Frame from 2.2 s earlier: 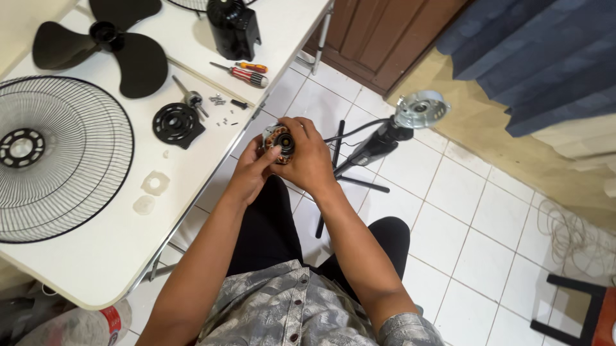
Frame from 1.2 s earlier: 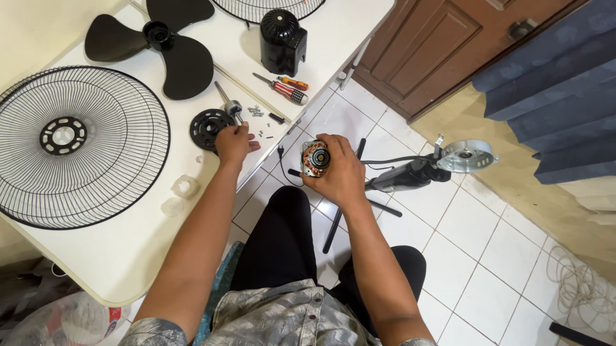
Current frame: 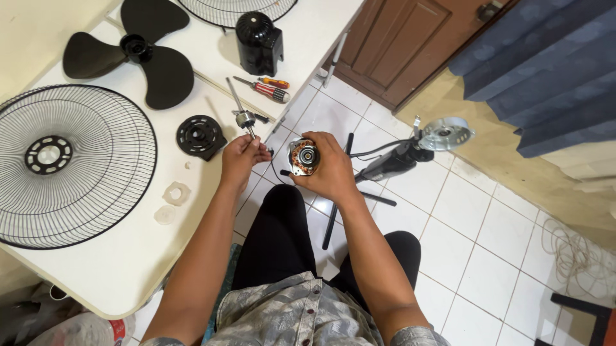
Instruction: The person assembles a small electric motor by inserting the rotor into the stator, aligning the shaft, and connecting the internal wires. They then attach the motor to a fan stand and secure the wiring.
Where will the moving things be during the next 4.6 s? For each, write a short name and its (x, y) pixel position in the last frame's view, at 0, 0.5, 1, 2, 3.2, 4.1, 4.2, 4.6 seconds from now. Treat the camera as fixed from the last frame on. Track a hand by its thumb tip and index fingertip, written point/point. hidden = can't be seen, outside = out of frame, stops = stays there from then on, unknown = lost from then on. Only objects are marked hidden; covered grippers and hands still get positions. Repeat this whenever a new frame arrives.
motor stator with copper windings: (304, 157) (340, 177) (368, 196) (341, 186) (372, 188) stops
metal rotor with shaft: (244, 118) (310, 145) (359, 158) (344, 145) (350, 168) (348, 156) (350, 155) (343, 155)
left hand: (257, 139)/(261, 142) (289, 158)/(296, 161) (326, 161)/(336, 162) (328, 161)/(337, 164) (318, 151)/(320, 164) (330, 154)/(322, 136) (336, 165)/(331, 138) (336, 163)/(320, 131)
right hand: (293, 177)/(304, 135) (325, 199)/(335, 158) (344, 213)/(375, 177) (325, 212)/(361, 171) (355, 207)/(381, 160) (350, 203)/(381, 170) (351, 202)/(381, 169) (347, 206)/(375, 169)

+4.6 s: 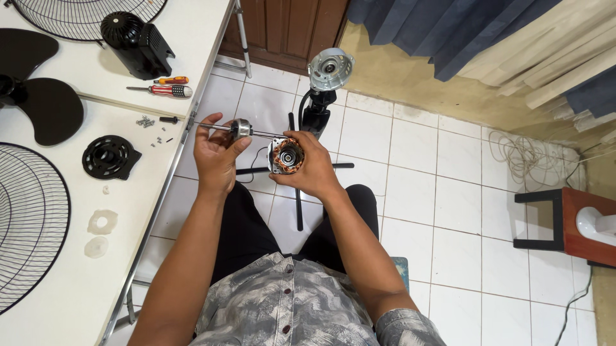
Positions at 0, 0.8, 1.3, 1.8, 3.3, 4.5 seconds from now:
motor stator with copper windings: (286, 156) (293, 154) (294, 152) (296, 155) (321, 134) (314, 149)
metal rotor with shaft: (241, 129) (215, 126) (217, 127) (225, 133) (262, 129) (253, 119)
left hand: (247, 141)/(221, 115) (217, 133)/(209, 115) (216, 132)/(212, 115) (231, 143)/(215, 121) (263, 133)/(261, 114) (260, 131)/(249, 104)
right hand: (272, 178)/(285, 134) (281, 175)/(295, 138) (278, 172)/(300, 131) (277, 173)/(300, 136) (302, 151)/(313, 118) (295, 168)/(315, 131)

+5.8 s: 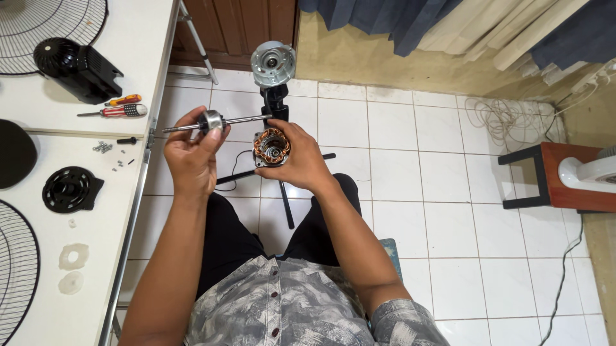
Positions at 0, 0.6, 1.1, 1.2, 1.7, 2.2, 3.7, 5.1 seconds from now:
motor stator with copper windings: (271, 148) (265, 143) (256, 155) (256, 158) (263, 159) (261, 160) (263, 164) (260, 167)
metal rotor with shaft: (212, 122) (234, 148) (215, 145) (213, 144) (241, 151) (249, 157) (258, 163) (260, 166)
left hand: (217, 130)/(204, 109) (234, 157)/(228, 135) (219, 156)/(212, 136) (218, 155)/(208, 134) (248, 166)/(236, 147) (255, 172)/(245, 156) (263, 178)/(256, 161) (249, 153)/(260, 146)
right hand: (259, 173)/(270, 122) (253, 169)/(262, 119) (248, 180)/(250, 131) (249, 183)/(250, 136) (255, 180)/(257, 140) (253, 178)/(255, 141) (251, 182)/(255, 144) (252, 186)/(253, 145)

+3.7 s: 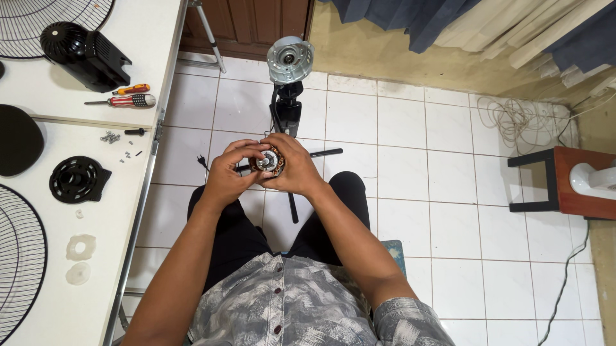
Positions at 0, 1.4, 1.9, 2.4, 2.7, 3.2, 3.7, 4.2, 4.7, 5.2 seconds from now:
left hand: (270, 176)/(265, 158) (257, 150)/(268, 143) (259, 153)/(267, 146) (257, 152)/(266, 146) (257, 152)/(267, 144) (258, 150)/(270, 145) (257, 151)/(269, 145) (256, 151)/(268, 146) stops
right hand: (259, 180)/(264, 141) (259, 183)/(262, 142) (271, 182)/(272, 156) (269, 180)/(274, 171) (267, 177)/(279, 174) (269, 176)/(280, 174) (272, 180)/(279, 174) (264, 177)/(281, 175) (276, 185)/(274, 172) (269, 178)/(290, 179)

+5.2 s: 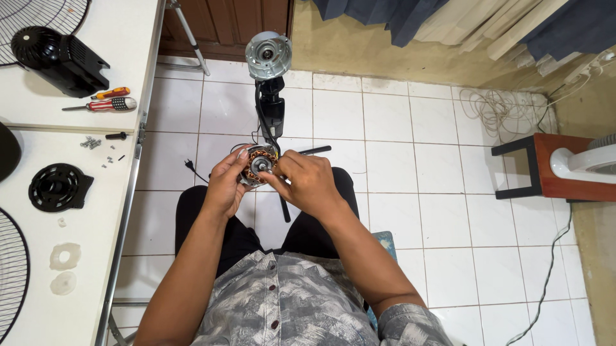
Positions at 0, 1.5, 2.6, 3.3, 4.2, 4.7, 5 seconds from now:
right hand: (260, 175)/(282, 176) (257, 183)/(264, 175) (261, 186)/(266, 178) (262, 180)/(267, 175) (264, 182)/(262, 173) (265, 189)/(275, 182) (263, 188)/(272, 184)

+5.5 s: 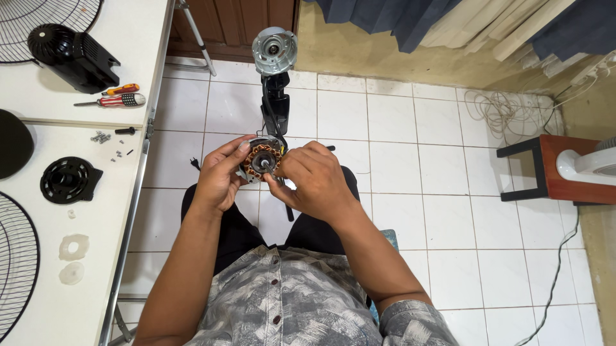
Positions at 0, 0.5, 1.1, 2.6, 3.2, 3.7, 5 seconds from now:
motor stator with copper windings: (263, 159) (263, 160) (262, 161) (259, 158) (268, 157) (276, 153) (215, 150)
metal rotor with shaft: (264, 161) (264, 163) (264, 164) (258, 157) (268, 157) (276, 153) (206, 143)
left hand: (245, 145)/(257, 139) (246, 146)/(258, 141) (245, 145)/(258, 140) (239, 138)/(258, 144) (247, 140)/(265, 135) (265, 153)/(270, 132) (217, 160)/(202, 137)
right hand: (267, 176)/(280, 173) (258, 179)/(280, 177) (261, 180)/(275, 174) (279, 185)/(282, 139) (277, 182)/(285, 129) (283, 180)/(293, 129) (228, 175)/(223, 122)

